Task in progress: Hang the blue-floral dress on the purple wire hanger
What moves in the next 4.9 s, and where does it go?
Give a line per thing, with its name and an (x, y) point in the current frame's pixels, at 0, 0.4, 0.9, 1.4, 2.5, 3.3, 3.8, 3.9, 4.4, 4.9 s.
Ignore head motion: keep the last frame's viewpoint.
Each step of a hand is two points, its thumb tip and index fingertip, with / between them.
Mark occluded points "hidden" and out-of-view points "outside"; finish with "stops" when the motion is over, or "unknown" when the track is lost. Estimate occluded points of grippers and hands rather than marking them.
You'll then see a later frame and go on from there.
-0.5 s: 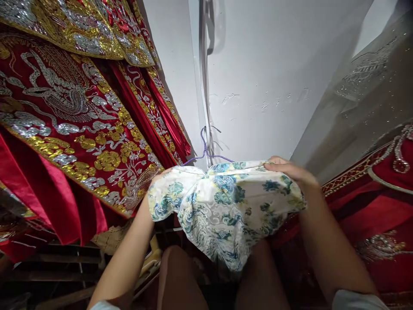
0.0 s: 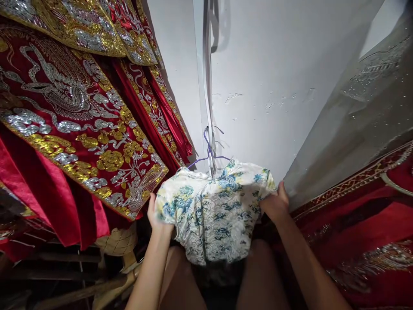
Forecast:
blue floral dress: (216, 209) (219, 194) (185, 245) (218, 204) (206, 204) (215, 204) (219, 210) (218, 205) (220, 198) (237, 227)
purple wire hanger: (210, 156) (196, 149) (189, 195) (230, 144) (219, 158) stops
right hand: (274, 175)/(258, 179) (272, 154)/(255, 157) (246, 200)/(239, 198) (282, 169)/(276, 178) (227, 234)/(228, 251) (223, 163)/(219, 174) (225, 180)/(222, 191) (224, 182)/(222, 191) (223, 220)/(224, 232) (242, 207)/(230, 217)

